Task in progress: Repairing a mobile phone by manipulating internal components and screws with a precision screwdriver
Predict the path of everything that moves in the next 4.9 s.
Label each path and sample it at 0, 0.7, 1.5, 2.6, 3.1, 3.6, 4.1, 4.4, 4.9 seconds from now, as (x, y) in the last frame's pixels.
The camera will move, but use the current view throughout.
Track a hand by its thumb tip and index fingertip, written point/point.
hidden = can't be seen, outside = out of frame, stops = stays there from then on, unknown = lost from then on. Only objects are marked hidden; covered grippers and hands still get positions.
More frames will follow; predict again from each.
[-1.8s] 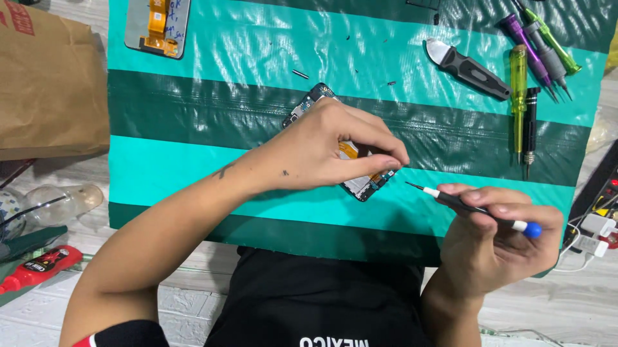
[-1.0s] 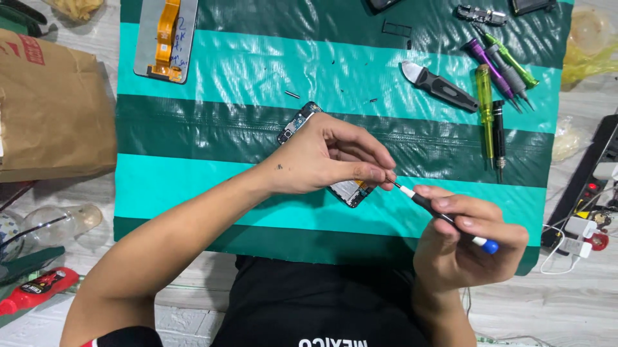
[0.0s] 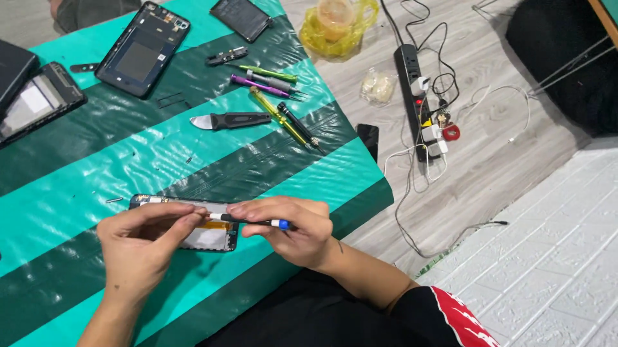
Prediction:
black precision screwdriver with blue cap: (246, 220) (203, 216) (207, 219) (210, 216) (211, 223) (208, 219) (207, 219) stops
left hand: (198, 216)/(188, 203) (208, 221)/(207, 204) (219, 223)/(209, 226) (222, 223)/(212, 223) (224, 229)/(212, 230) (214, 226)/(208, 225) (215, 229)/(213, 222) (211, 227)/(210, 221) (208, 227)/(210, 221)
right hand: (240, 228)/(247, 219) (191, 218)/(187, 208) (200, 219)/(195, 212) (203, 214)/(195, 203) (204, 225)/(190, 215) (203, 220)/(191, 212) (205, 220)/(186, 212) (204, 221)/(182, 210) (205, 221)/(179, 210)

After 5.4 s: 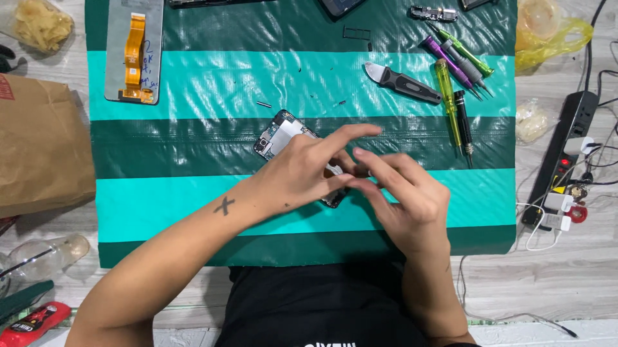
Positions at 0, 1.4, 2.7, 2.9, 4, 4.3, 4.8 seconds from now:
left hand: (359, 182)/(380, 127) (334, 175)/(386, 118) (338, 205)/(354, 165) (342, 205)/(369, 159) (332, 210)/(359, 154) (332, 210)/(356, 148) (329, 209)/(342, 161)
right hand: (356, 174)/(358, 154) (360, 175)/(355, 162) (355, 183)/(353, 168) (371, 193)/(353, 180) (363, 188)/(352, 186) (359, 182)/(353, 177) (360, 179)/(351, 178)

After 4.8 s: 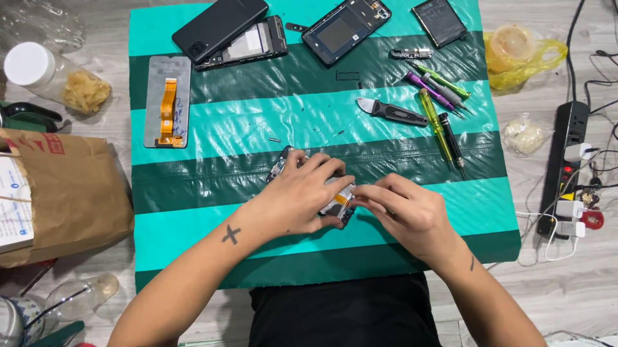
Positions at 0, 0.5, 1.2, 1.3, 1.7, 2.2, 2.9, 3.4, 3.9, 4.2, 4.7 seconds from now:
black precision screwdriver with blue cap: hidden hidden (316, 121) (314, 121) (329, 147) (334, 152) (367, 113) (356, 122) (357, 123) (355, 124) (329, 152)
opened phone chassis with exposed circuit boards: (313, 187) (281, 161) (281, 164) stops
left hand: (339, 226)/(347, 183) (324, 181)/(301, 141) (311, 185)/(301, 143) (316, 184)/(301, 143) (306, 142)/(312, 134) (307, 148)/(319, 145) (316, 145)/(318, 148) (318, 147)/(327, 150) (313, 141)/(320, 140) (328, 154)/(330, 154) (325, 180)/(313, 178)
right hand: (362, 194)/(354, 194) (369, 150)/(342, 124) (320, 126)/(323, 122) (319, 127)/(324, 122) (326, 149)/(323, 142) (321, 147)/(326, 157) (373, 110)/(367, 108) (358, 119)/(354, 116) (344, 129)/(353, 119) (340, 136)/(350, 119) (325, 161)/(330, 148)

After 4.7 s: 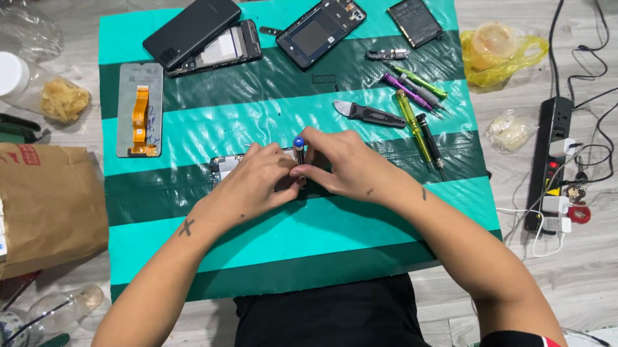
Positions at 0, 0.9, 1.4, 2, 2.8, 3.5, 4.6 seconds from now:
black precision screwdriver with blue cap: (300, 158) (299, 168) (300, 167) (298, 171) (312, 148) (316, 150) (316, 144)
left hand: (300, 186)/(290, 184) (299, 192)/(283, 193) (295, 193)/(282, 194) (290, 187)/(279, 192) (302, 203)/(297, 189) (296, 200)/(292, 179) (299, 196)/(293, 191)
right hand: (297, 167)/(301, 154) (292, 181)/(301, 167) (293, 181)/(298, 163) (295, 181)/(298, 166) (306, 162)/(312, 145) (312, 164)/(310, 140) (313, 154)/(310, 140)

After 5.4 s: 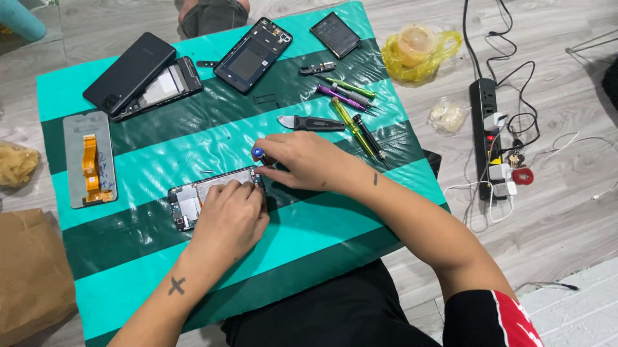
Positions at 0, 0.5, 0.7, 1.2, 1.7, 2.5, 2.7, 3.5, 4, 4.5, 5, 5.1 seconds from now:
black precision screwdriver with blue cap: (262, 159) (278, 138) (274, 151) (268, 158) (260, 168) (251, 194) (256, 194) (257, 194) (255, 192) (255, 192) (254, 196) (253, 197)
left hand: (260, 216)/(257, 199) (234, 168)/(241, 168) (234, 167)/(242, 168) (230, 165)/(240, 168) (238, 175)/(243, 175) (256, 215)/(250, 203) (260, 217)/(250, 207) (255, 217)/(249, 209) (255, 217)/(250, 211) (256, 213)/(249, 209) stops
right hand: (260, 169)/(258, 153) (256, 150)/(264, 143) (258, 160)/(268, 153) (246, 165)/(258, 165) (239, 175)/(249, 177) (254, 203)/(247, 186) (255, 204)/(244, 181) (253, 203)/(245, 185) (248, 203)/(251, 194) (249, 202)/(251, 192) (260, 208)/(247, 181) (257, 210)/(247, 181)

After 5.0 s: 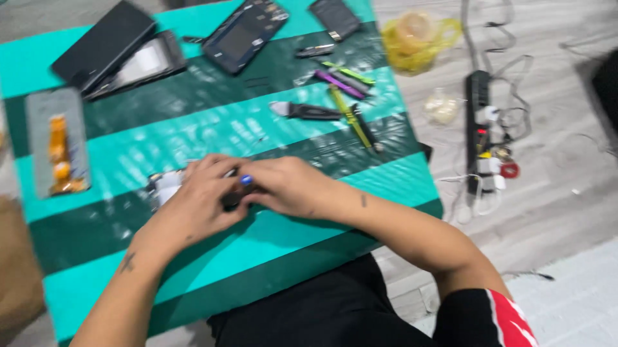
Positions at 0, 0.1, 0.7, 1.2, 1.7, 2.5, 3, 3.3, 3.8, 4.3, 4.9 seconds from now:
black precision screwdriver with blue cap: (242, 188) (241, 189) hidden hidden hidden hidden hidden hidden (214, 201) (219, 202) (226, 202)
opened phone chassis with exposed circuit boards: (198, 188) (197, 189) (199, 186) (200, 185) (200, 185) (197, 189) (196, 189) (190, 190) (185, 191) (183, 191) (193, 190)
left hand: (247, 204)/(236, 199) (246, 207)/(234, 199) (245, 210)/(259, 184) (247, 215)/(261, 180) (239, 213)/(256, 195) (235, 212)/(237, 203) (236, 208)/(247, 190) (246, 202)/(237, 164) (245, 206)/(238, 150) (222, 203)/(246, 147) (238, 218)/(232, 199)
right hand: (248, 200)/(235, 172) (246, 203)/(234, 172) (264, 191)/(223, 193) (261, 198)/(228, 202) (245, 201)/(217, 186) (237, 199)/(204, 192) (233, 199)/(201, 195) (230, 201)/(212, 187) (223, 203)/(210, 195) (221, 200)/(205, 191) (229, 208)/(208, 195)

